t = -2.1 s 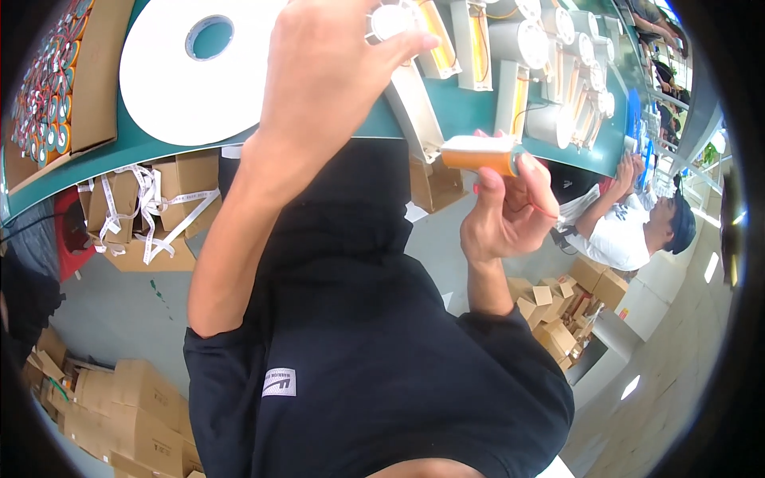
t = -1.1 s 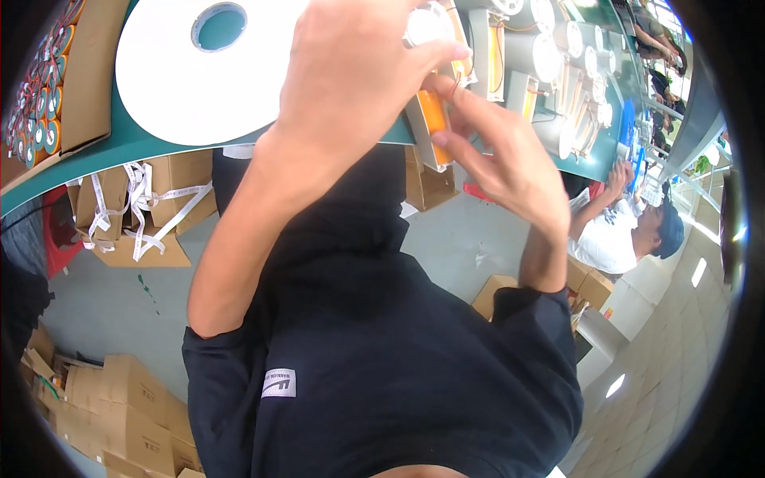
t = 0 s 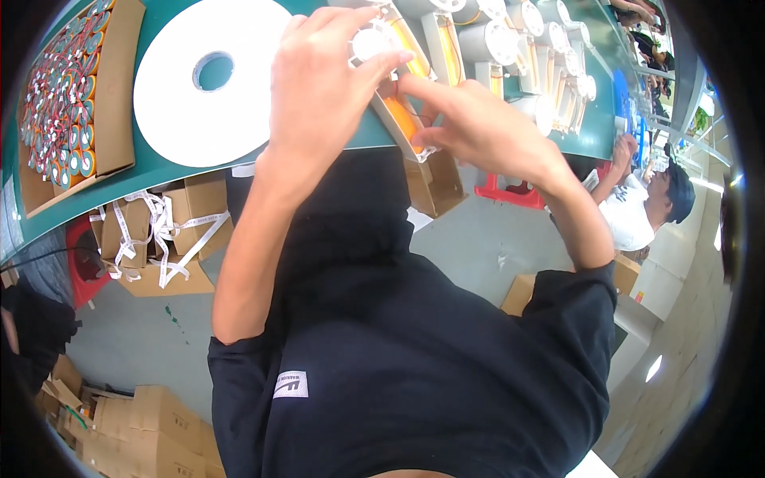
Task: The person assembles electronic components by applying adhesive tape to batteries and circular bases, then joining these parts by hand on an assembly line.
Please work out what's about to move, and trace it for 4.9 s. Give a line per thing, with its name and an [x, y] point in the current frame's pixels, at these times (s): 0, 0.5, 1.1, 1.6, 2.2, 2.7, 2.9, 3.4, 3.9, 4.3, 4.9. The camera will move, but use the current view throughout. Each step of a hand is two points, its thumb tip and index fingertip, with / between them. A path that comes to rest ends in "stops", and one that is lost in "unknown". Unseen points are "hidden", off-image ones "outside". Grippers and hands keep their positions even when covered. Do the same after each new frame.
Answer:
white tape roll: [208, 78] [208, 78] [208, 78] [208, 78] [208, 78] [208, 78] [208, 78] [208, 78] [208, 78] [226, 73] [178, 59]
white handheld fan housing: [387, 86] [395, 88] outside outside outside hidden hidden hidden hidden hidden hidden
orange battery with wires: [403, 119] [405, 123] [463, 12] hidden hidden hidden hidden hidden hidden hidden hidden
orange battery with wires: hidden hidden [34, 189] [34, 189] [34, 189] [34, 189] [34, 189] [84, 126] [362, 150] [302, 158] [358, 163]
left hand: [403, 57]/[378, 16] [389, 58]/[367, 16] [261, 76]/[241, 42] [114, 218]/[112, 209] [48, 164]/[44, 175] [39, 165]/[42, 168] [19, 168]/[24, 180] unknown
right hand: [425, 135]/[394, 94] [414, 142]/[417, 92] [437, 35]/[455, 14] outside outside unknown

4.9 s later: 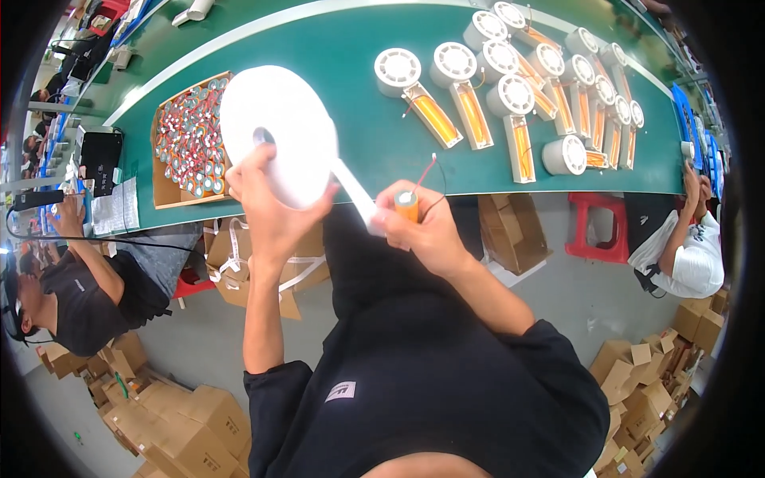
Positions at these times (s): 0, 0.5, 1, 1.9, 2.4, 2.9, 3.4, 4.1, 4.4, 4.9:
white tape roll: [279, 135] [221, 141] [303, 175] [314, 158] [302, 161] [276, 157] [304, 154] [294, 147] [301, 149] [301, 154]
orange battery with wires: [406, 208] [406, 230] [402, 202] [398, 173] [416, 144] [405, 172] [425, 163] [440, 79] [430, 149] [405, 190]
white handheld fan housing: [194, 11] [194, 11] [194, 11] [194, 11] [194, 11] [194, 11] [194, 11] [194, 11] [194, 11] outside
left hand: [331, 195]/[281, 151] [293, 184]/[215, 157] [354, 239]/[304, 191] [376, 214]/[314, 169] [382, 200]/[308, 170] [362, 193]/[284, 168] [377, 193]/[302, 163] [357, 197]/[301, 149] [324, 161]/[298, 134] outside
right hand: [374, 215]/[378, 217] [395, 254]/[394, 205] [389, 216]/[392, 165] [381, 178]/[388, 142] [401, 147]/[420, 106] [397, 182]/[435, 154] [381, 175]/[430, 150] [466, 75]/[438, 58] [424, 144]/[419, 126] [392, 187]/[396, 158]

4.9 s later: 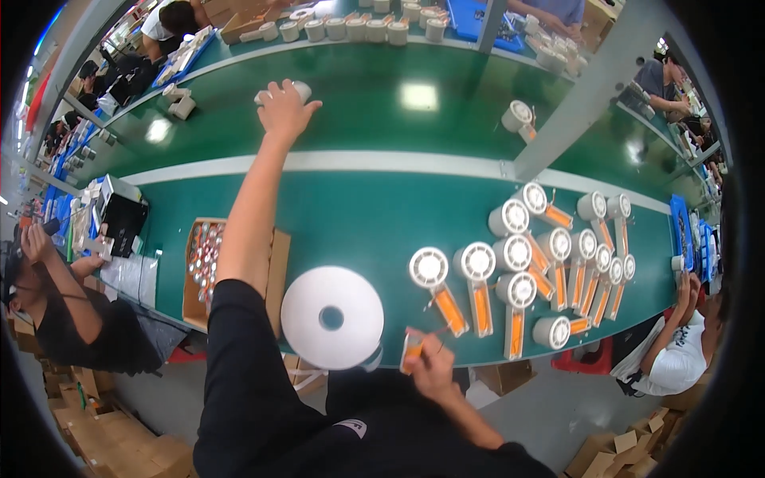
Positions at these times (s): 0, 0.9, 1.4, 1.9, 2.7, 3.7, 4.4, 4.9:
orange battery with wires: [412, 351] [433, 313] [482, 290] [480, 352] [458, 354] [433, 336] [430, 336] [422, 333]
white handheld fan housing: [292, 93] [367, 301] [419, 339] [432, 335] [428, 326] [428, 314] [421, 317] [413, 311]
left hand: [315, 104]/[285, 85] [304, 308]/[342, 268] [366, 308]/[414, 304] [422, 318]/[435, 285] [438, 297]/[440, 271] [443, 294]/[445, 270] [425, 299]/[422, 263] [419, 298]/[415, 260]
right hand: [403, 352]/[410, 328] [432, 306]/[426, 293] [501, 273]/[475, 258] [481, 346]/[495, 319] [456, 345]/[469, 332] [432, 342]/[440, 317] [436, 364]/[419, 315] [426, 363]/[417, 313]

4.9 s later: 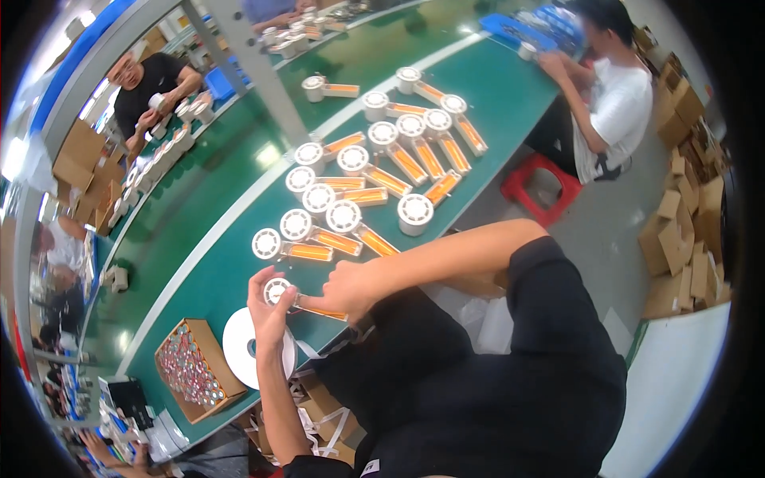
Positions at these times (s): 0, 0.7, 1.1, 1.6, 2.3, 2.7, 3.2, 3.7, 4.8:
orange battery with wires: [327, 311] hidden hidden [494, 100] [494, 100] [494, 100] [494, 100] [494, 100] hidden
white handheld fan housing: [299, 301] [441, 83] [485, 88] stops
white fan housing with battery: [285, 247] [285, 247] [286, 248] [288, 251] [284, 257] [314, 145] [461, 78] [421, 100] hidden
pair of white fan housings with batteries: [335, 231] [335, 231] [335, 231] [335, 231] [335, 231] [335, 231] [335, 231] [335, 231] [441, 60]
left hand: [294, 289]/[273, 269] [269, 300]/[258, 290] [294, 243]/[263, 251] [287, 264]/[254, 264] [293, 330]/[268, 320] [318, 354]/[294, 346] [362, 376]/[340, 369] [358, 374]/[336, 366] [346, 378]/[332, 370]
right hand: [359, 329]/[315, 300] [450, 117]/[452, 95] [489, 104]/[499, 93] [350, 275]/[341, 253] [320, 265]/[328, 250] [351, 180]/[360, 159] [475, 90]/[489, 87] [361, 273]/[353, 238] [446, 85]/[456, 63]

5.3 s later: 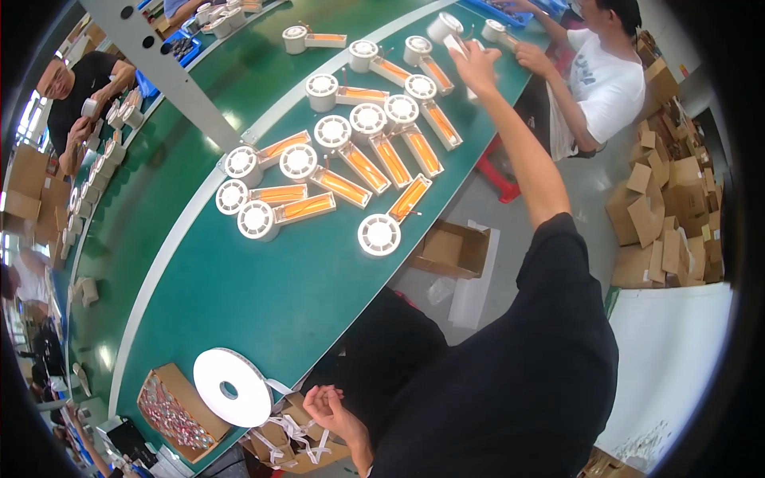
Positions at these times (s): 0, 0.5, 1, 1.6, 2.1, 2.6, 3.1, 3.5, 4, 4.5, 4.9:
white tape roll: [233, 387] [233, 387] [233, 387] [233, 387] [233, 387] [230, 379] [180, 388] [189, 406] [233, 400] [236, 395] [225, 384]
pair of white fan housings with batteries: [453, 39] [480, 51] hidden hidden hidden hidden hidden hidden hidden hidden hidden
orange battery with wires: hidden hidden hidden hidden [147, 418] [270, 329] [291, 404] [300, 372] [282, 383] [274, 375] [240, 365]
left hand: [329, 389]/[315, 385] [345, 385]/[332, 379] [317, 404]/[312, 406] [297, 445]/[291, 445] [284, 439]/[277, 438] [280, 398]/[234, 377] [239, 385]/[188, 394] [243, 403]/[195, 415] [296, 401]/[243, 406] [306, 394]/[243, 398] [293, 371]/[231, 386]
right hand: [452, 51]/[465, 42] [484, 60]/[490, 50] [243, 261]/[220, 253] [192, 423]/[187, 417] [159, 426]/[145, 413] [250, 314]/[251, 314] [289, 416]/[279, 405] [288, 375]/[280, 362] [274, 391]/[264, 366] [262, 385]/[256, 360] [226, 374]/[221, 349]

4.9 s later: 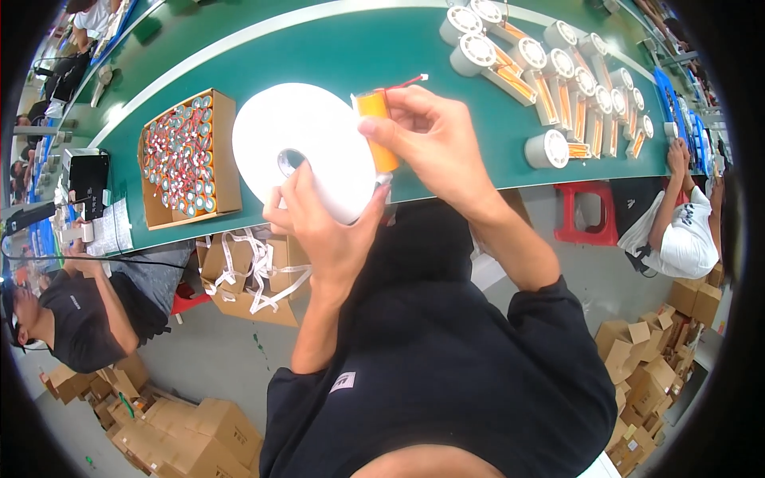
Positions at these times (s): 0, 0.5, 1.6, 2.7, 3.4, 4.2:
white tape roll: [304, 152] [313, 139] [289, 147] [299, 154] stops
orange battery with wires: [378, 133] [391, 81] [443, 32] [426, 133] [448, 164] [456, 110]
white handheld fan housing: outside outside outside outside [398, 106] [417, 115]
left hand: [382, 194]/[308, 159] [393, 167]/[313, 144] [349, 196]/[294, 153] outside [365, 82]/[364, 53] [397, 79]/[383, 46]
right hand: [360, 128]/[363, 106] [372, 80]/[399, 48] [473, 33]/[444, 12] [429, 133]/[443, 112] [457, 161]/[459, 142] [450, 115]/[455, 86]

